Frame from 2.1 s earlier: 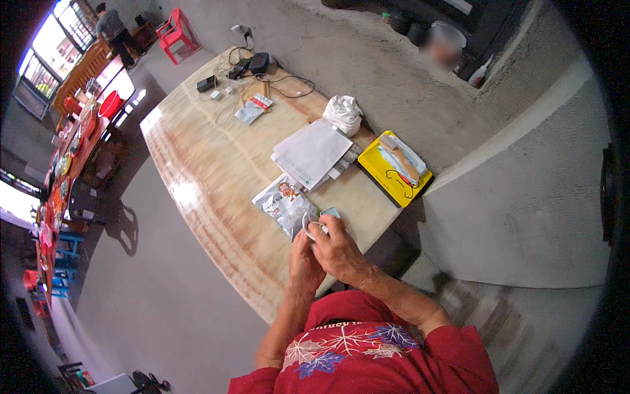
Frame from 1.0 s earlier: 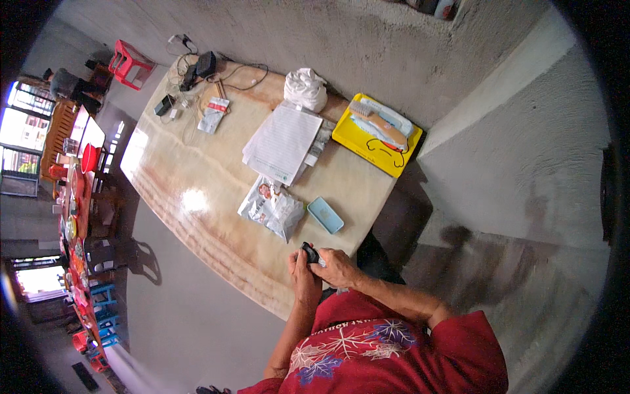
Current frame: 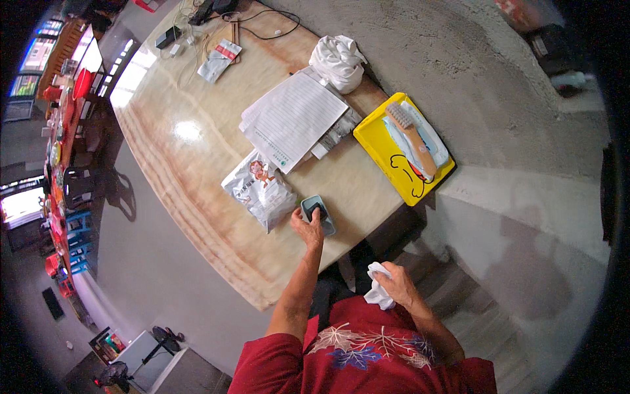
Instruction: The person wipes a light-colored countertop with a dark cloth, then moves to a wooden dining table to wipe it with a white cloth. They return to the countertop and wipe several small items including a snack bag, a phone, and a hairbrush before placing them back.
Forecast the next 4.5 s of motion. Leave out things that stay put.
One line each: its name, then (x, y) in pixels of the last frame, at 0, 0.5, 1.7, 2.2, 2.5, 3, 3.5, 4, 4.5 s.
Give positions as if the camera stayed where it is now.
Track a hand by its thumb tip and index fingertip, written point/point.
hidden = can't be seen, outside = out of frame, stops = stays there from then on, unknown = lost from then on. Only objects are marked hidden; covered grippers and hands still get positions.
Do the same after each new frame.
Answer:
white wiping cloth: (379, 286) (394, 278) (416, 265) (394, 183) (359, 191) (368, 238) (376, 238) (335, 256) (349, 292)
small black device: (317, 211) (327, 198) (342, 168) stops
small light blue tray: (318, 215) (328, 198) (344, 174) stops
wooden-handled brush: (412, 140) (412, 140) (399, 131) (382, 179) (349, 209) (306, 283) (305, 283) (307, 283) (302, 313)
left hand: (319, 211)/(300, 211) (342, 204)/(312, 197) (407, 144)/(388, 134) (385, 194)/(368, 173) (357, 222)/(341, 201) (318, 271)/(311, 245) (318, 276)/(309, 249) (320, 275)/(305, 249) (309, 302)/(303, 281)
right hand: (373, 274)/(378, 275) (390, 265)/(392, 265) (416, 251)/(415, 250) (399, 192)/(398, 174) (373, 186)/(369, 170) (366, 227)/(358, 217) (380, 227)/(379, 222) (340, 262)/(336, 250) (343, 275)/(335, 272)

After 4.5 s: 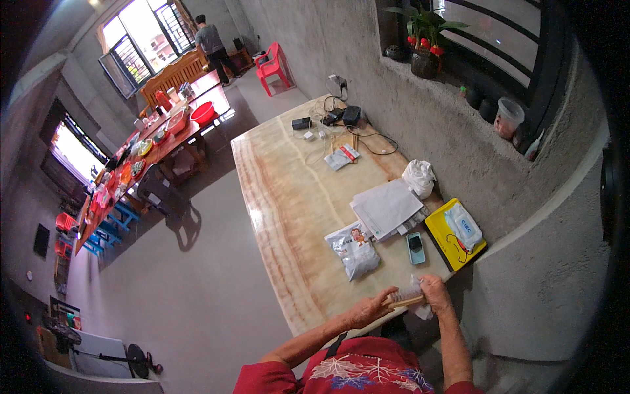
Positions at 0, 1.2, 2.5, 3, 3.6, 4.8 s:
white wiping cloth: (421, 303) (387, 260) (392, 259) (379, 332) (367, 323) (379, 271)
wooden-handled brush: (392, 304) (385, 276) (381, 294) (371, 273) (373, 275) (368, 267)
left hand: (392, 308)/(395, 285) (381, 269)/(387, 266) (376, 269)/(386, 265) (367, 257)/(366, 246) (370, 262)/(371, 254) (359, 263)/(380, 259)
right hand: (421, 286)/(414, 287) (388, 283)/(387, 267) (396, 276)/(395, 259) (386, 327)/(380, 317) (379, 330)/(372, 325) (368, 286)/(373, 271)

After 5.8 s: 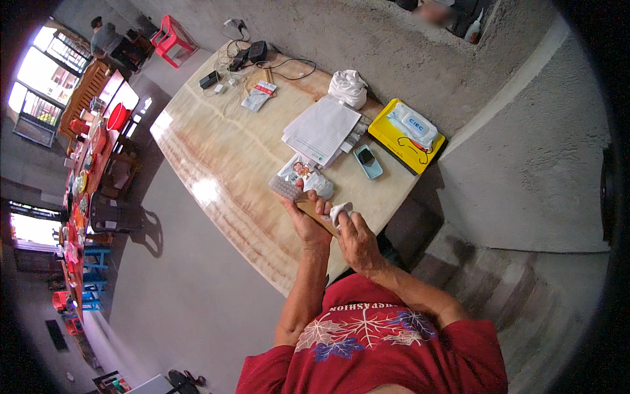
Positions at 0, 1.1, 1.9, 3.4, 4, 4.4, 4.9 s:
white wiping cloth: (340, 212) (341, 252) (337, 187) (321, 190) (317, 181) (322, 251) (319, 225)
wooden-handled brush: (307, 206) (321, 216) (336, 230) (335, 231) (335, 228) (305, 216) (304, 212)
left hand: (280, 199)/(301, 182) (304, 204)/(327, 196) (319, 208)/(340, 209) (312, 199)/(326, 195) (309, 201)/(328, 190) (279, 202)/(298, 191) (281, 199)/(298, 199)
right hand: (341, 232)/(339, 214) (361, 252)/(351, 247) (344, 199)/(337, 183) (331, 205)/(329, 191) (326, 197)/(321, 179) (340, 258)/(327, 250) (330, 249)/(323, 230)

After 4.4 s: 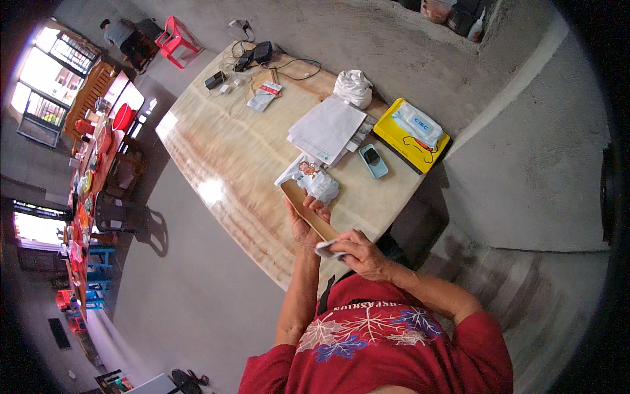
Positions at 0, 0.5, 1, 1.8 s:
white wiping cloth: (328, 249) (324, 223) (341, 207) (398, 212)
wooden-handled brush: (310, 215) (309, 211) (332, 223) (369, 198)
left hand: (285, 200)/(304, 190) (287, 198)/(303, 198) (315, 199)/(323, 199) (374, 191)/(367, 191)
right hand: (346, 257)/(332, 249) (335, 247)/(329, 228) (355, 226)/(351, 214) (393, 221)/(394, 207)

